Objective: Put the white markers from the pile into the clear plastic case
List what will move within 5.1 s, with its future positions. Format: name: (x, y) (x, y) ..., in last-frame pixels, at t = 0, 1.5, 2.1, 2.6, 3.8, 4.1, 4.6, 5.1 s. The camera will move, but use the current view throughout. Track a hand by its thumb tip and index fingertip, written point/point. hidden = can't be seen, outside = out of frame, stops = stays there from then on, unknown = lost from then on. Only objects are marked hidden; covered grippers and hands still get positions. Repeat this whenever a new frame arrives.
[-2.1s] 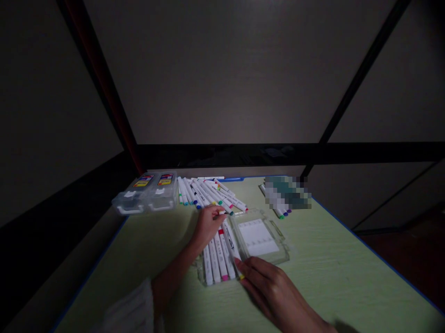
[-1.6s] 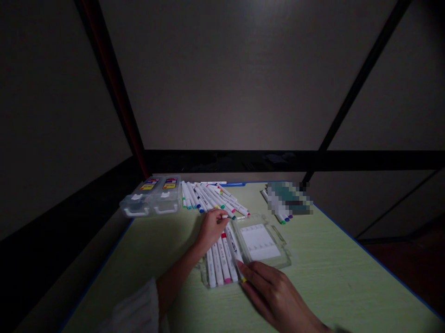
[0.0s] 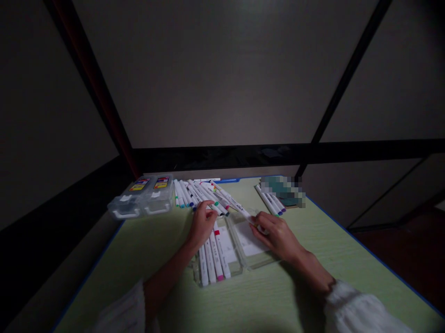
white marker with yellow cap: (241, 210) (254, 201) (256, 202) (258, 200) stops
left hand: (216, 212)/(216, 204) (217, 218)/(221, 218) (224, 226)/(220, 221) stops
right hand: (253, 227)/(254, 230) (264, 214)/(269, 220) (264, 215)/(268, 220) (270, 215)/(272, 219) (275, 217)/(277, 221) stops

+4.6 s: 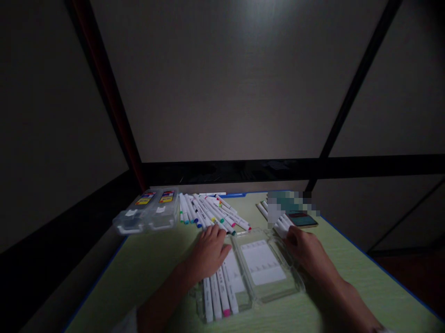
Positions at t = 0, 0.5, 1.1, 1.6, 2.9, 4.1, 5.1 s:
white marker with pale cap: hidden hidden hidden (232, 213) (232, 213) (239, 220) (235, 225)
left hand: (229, 247)/(227, 242) (229, 247)/(227, 243) (229, 247)/(227, 241) (228, 247)/(227, 242) (228, 246)/(227, 241) (228, 248)/(228, 241) (220, 229)/(219, 215)
right hand: (286, 240)/(289, 244) (286, 239)/(288, 244) (284, 233)/(287, 240) (264, 229)/(263, 233) (243, 225)/(246, 227) (257, 229)/(258, 237) (253, 233)/(254, 243)

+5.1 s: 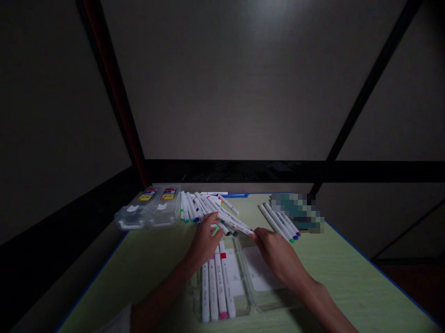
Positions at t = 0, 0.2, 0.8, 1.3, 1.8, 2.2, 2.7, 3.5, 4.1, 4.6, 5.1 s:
white marker with pale cap: (236, 225) (233, 226) (229, 243) (228, 255) (231, 260) (231, 261) (231, 264) (234, 268) (234, 272) stops
left hand: (221, 229)/(221, 214) (216, 227)/(218, 215) (213, 226)/(217, 219) (221, 232)/(226, 231) (226, 237)/(232, 237) (226, 238)/(232, 237) (226, 238)/(232, 237) (228, 238)/(230, 237) (226, 240)/(229, 239) stops
right hand: (254, 234)/(255, 244) (251, 239)/(252, 246) (232, 261)/(242, 267) (224, 292)/(239, 287) (222, 312)/(239, 296) (224, 315)/(236, 298) (229, 315)/(242, 310) (244, 305)/(251, 310) (239, 310)/(239, 308) (238, 311)/(237, 306) (239, 310)/(239, 312)

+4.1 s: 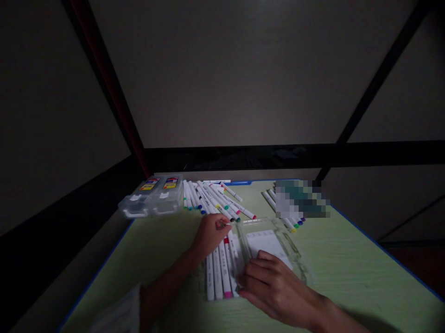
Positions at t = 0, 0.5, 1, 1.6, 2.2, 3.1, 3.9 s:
right hand: (240, 291)/(241, 289) (240, 292)/(239, 287) (241, 291)/(240, 292) (240, 290)/(240, 293) (242, 306)/(241, 281) (244, 300)/(243, 286) (247, 300)/(248, 287)

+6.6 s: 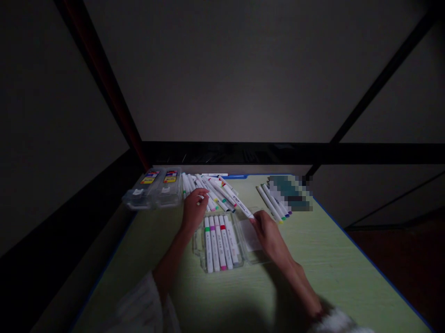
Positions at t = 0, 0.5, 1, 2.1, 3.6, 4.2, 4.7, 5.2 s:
white marker with red cap: (238, 202) (227, 211) (226, 211) (232, 211) (248, 220) (242, 238) (239, 236) (233, 244)
left hand: (205, 198)/(209, 195) (209, 203)/(212, 192) (209, 204)/(211, 194) (215, 210)/(212, 204) (251, 259)/(249, 234) (225, 219)/(229, 216) (224, 220)/(228, 216) (227, 222)/(230, 219)
right hand: (253, 218)/(252, 223) (244, 225)/(244, 230) (243, 227)/(243, 230) (252, 217)/(249, 217) (246, 219)/(247, 204) (238, 232)/(233, 223) (238, 232)/(232, 222) (234, 232)/(230, 221)

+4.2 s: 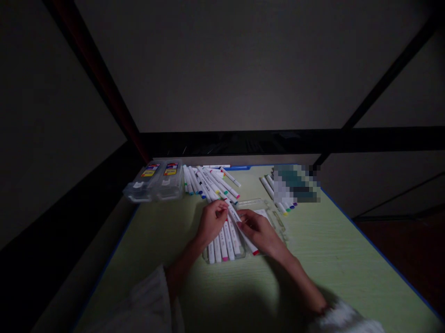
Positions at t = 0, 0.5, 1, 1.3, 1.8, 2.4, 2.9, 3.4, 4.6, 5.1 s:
white marker with red cap: (243, 229) (240, 228) (234, 235) (238, 240) (242, 240) (241, 236) (240, 234) (240, 234) (239, 228) (239, 228)

